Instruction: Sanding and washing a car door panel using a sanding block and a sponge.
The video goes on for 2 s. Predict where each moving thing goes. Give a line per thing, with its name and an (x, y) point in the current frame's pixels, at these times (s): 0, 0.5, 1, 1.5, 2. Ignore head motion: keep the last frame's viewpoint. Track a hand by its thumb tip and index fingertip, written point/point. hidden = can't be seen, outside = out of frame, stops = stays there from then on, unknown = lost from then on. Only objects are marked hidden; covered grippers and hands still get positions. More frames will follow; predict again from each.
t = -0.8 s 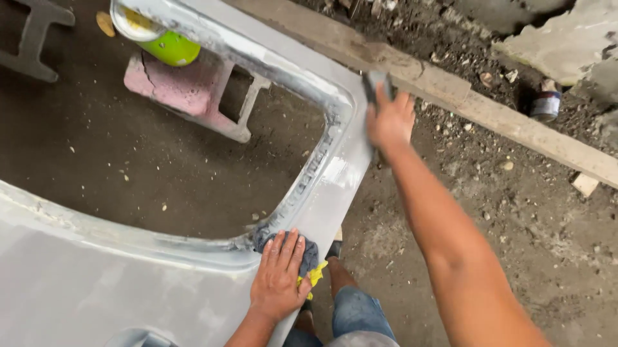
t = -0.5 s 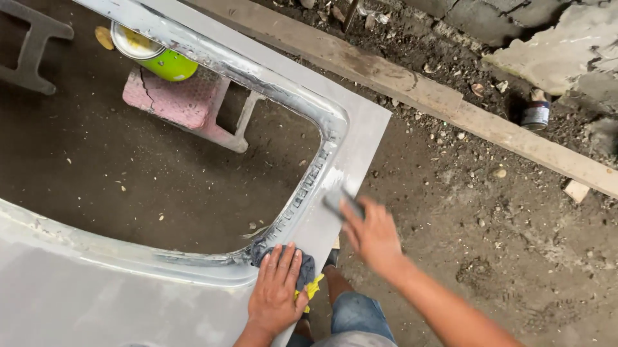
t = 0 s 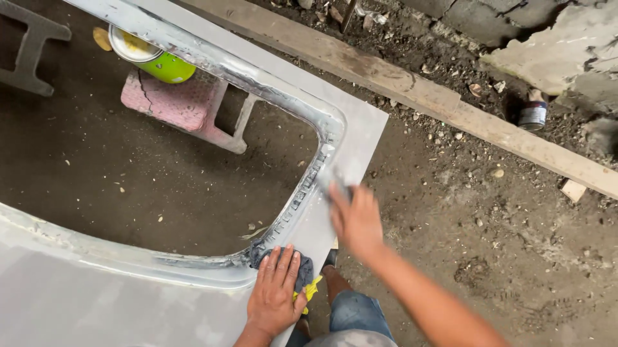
gray sanding block: (338, 191) (369, 98) (340, 162) (299, 288) (293, 276)
dark gray and yellow rag bundle: (296, 271) (299, 270) (285, 294) (257, 310) (242, 326)
left hand: (302, 291)/(295, 253) (305, 294)/(298, 255) (286, 318)/(281, 278) (257, 329)/(248, 292) outside/(238, 310)
right hand: (335, 211)/(332, 185) (362, 117)/(371, 93) (338, 183)/(339, 156) (300, 315)/(295, 288) (299, 296)/(287, 277)

